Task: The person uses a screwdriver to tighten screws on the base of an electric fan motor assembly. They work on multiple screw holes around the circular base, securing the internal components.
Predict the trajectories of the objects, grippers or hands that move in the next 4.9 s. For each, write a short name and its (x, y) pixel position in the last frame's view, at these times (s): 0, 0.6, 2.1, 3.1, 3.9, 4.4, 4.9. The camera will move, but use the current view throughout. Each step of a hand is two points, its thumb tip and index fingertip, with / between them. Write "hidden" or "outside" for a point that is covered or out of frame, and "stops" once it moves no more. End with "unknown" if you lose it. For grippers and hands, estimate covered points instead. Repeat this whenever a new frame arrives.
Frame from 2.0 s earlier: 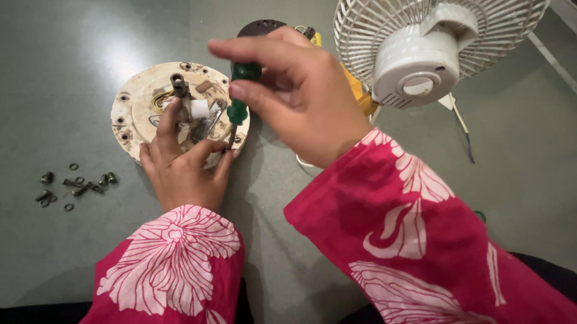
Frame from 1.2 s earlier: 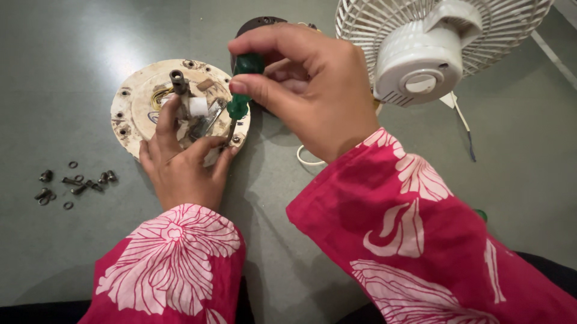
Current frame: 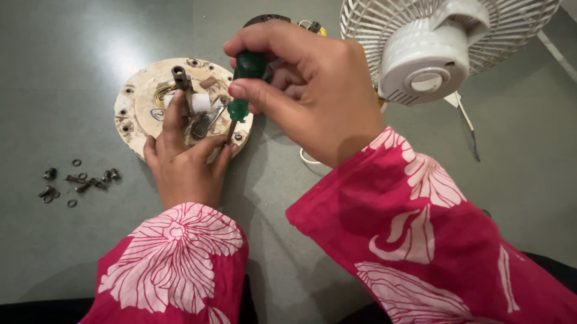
green-handled flat screwdriver: (239, 106) (236, 106) (236, 107) (236, 122) (223, 114) (221, 121) (221, 121)
round cream fan motor housing: (184, 111) (184, 111) (186, 105) (192, 105) (192, 113) (178, 126) (182, 118)
small metal screw: (226, 145) hidden (227, 150) (215, 156) stops
left hand: (234, 152)/(224, 140) (234, 153)/(223, 143) (234, 157)/(223, 149) (233, 156)/(217, 146) (223, 160)/(218, 154) stops
right hand: (237, 90)/(236, 50) (220, 98)/(231, 21) (239, 91)/(218, 50) (208, 92)/(279, 94) (222, 98)/(196, 50) (200, 101)/(216, 45) (215, 110)/(213, 75)

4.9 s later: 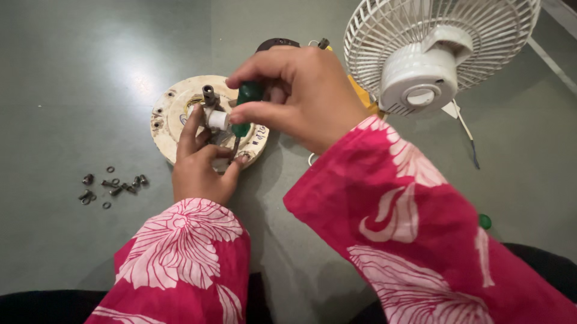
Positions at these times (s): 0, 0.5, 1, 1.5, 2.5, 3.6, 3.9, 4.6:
green-handled flat screwdriver: (242, 125) (238, 121) (239, 120) (239, 116) (241, 120) (242, 116) (244, 115) (222, 133)
right hand: (237, 116)/(237, 86) (249, 108)/(226, 76) (246, 103)/(220, 60) (234, 109)/(241, 50) (217, 129)/(233, 49) (236, 94)/(241, 63) (239, 83)/(254, 51) (235, 116)/(216, 81)

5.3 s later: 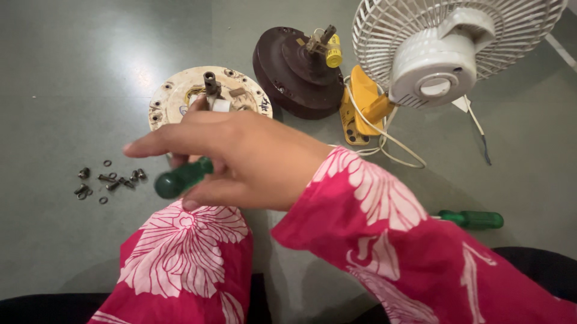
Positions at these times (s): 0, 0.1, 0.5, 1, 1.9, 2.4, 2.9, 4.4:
green-handled flat screwdriver: (206, 166) (208, 168) (239, 121) (246, 114) (243, 109) (245, 107) (247, 114) (258, 108)
left hand: (243, 151)/(228, 129) (244, 151)/(227, 129) (237, 159)/(209, 113) (245, 157)/(186, 89) (255, 162)/(191, 93) (255, 162)/(192, 92) (253, 162)/(208, 89) (251, 161)/(220, 89)
right hand: (198, 197)/(139, 153) (186, 201)/(147, 170) (234, 113)/(229, 85) (228, 102)/(227, 67) (245, 88)/(236, 58) (248, 83)/(228, 44) (223, 91)/(225, 46) (241, 69)/(247, 57)

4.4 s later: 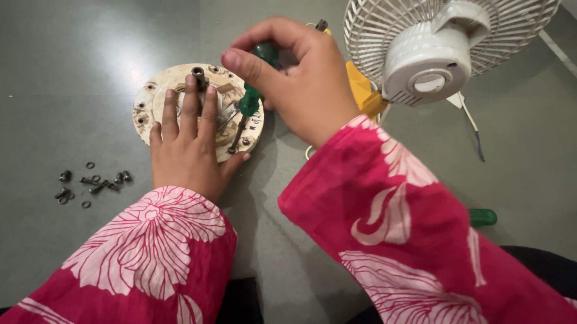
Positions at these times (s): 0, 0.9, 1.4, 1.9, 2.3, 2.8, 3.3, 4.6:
green-handled flat screwdriver: (249, 103) (249, 95) (242, 93) (246, 97) (248, 97) (248, 100) (256, 114) (264, 143)
left hand: (244, 160)/(210, 85) (247, 158)/(211, 86) (246, 157)/(213, 86) (247, 155)/(212, 86) (249, 154)/(215, 87) (244, 153)/(221, 89) (243, 160)/(223, 95) (243, 172)/(231, 102)
right hand: (231, 62)/(237, 50) (271, 61)/(255, 31) (241, 74)/(230, 27) (234, 71)/(229, 46) (243, 64)/(242, 41) (256, 90)/(240, 59) (249, 100)/(288, 77) (281, 148)/(291, 140)

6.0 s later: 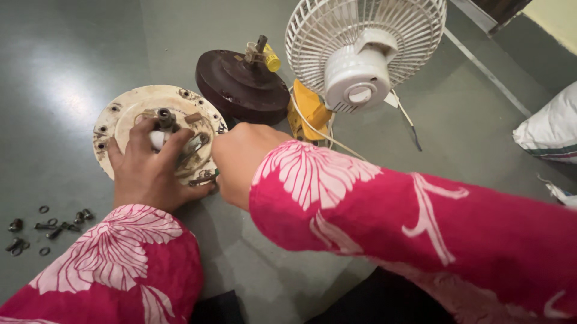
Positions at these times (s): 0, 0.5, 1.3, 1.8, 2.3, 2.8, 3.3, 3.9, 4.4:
green-handled flat screwdriver: (219, 175) (241, 159) (239, 120) (150, 172) (72, 214) (81, 214) (88, 212) (70, 212) (51, 207)
small dark metal screw: hidden hidden hidden hidden hidden (51, 229) (40, 227) (27, 224) hidden
left hand: (208, 190)/(187, 131) (205, 195)/(174, 129) (128, 197)/(102, 156) (53, 249)/(42, 232) (71, 242)/(61, 224) (61, 236)/(63, 227) (58, 220)/(53, 214) (9, 222)/(7, 216) (5, 216)/(8, 212)
right hand: (232, 179)/(231, 170) (255, 169)/(257, 157) (242, 128)/(239, 141) (128, 198)/(150, 196) (75, 225)/(78, 217) (84, 229)/(83, 209) (80, 221)/(81, 211) (62, 221)/(67, 212) (43, 226)/(50, 216)

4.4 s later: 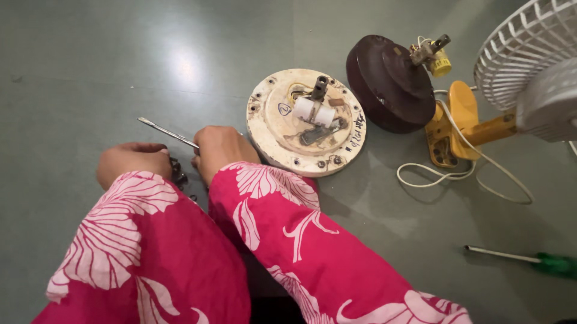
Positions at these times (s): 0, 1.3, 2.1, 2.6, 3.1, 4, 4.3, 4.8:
green-handled flat screwdriver: (198, 148) outside hidden outside (509, 76) (427, 128) (431, 138) (395, 140)
round cream fan motor housing: (307, 121) (307, 121) (307, 121) (307, 121) (307, 121) (338, 94) (345, 99) (345, 100)
small dark metal screw: hidden outside hidden outside (469, 69) (401, 119) (404, 127) (375, 131)
left hand: (164, 146)/(165, 143) outside unknown

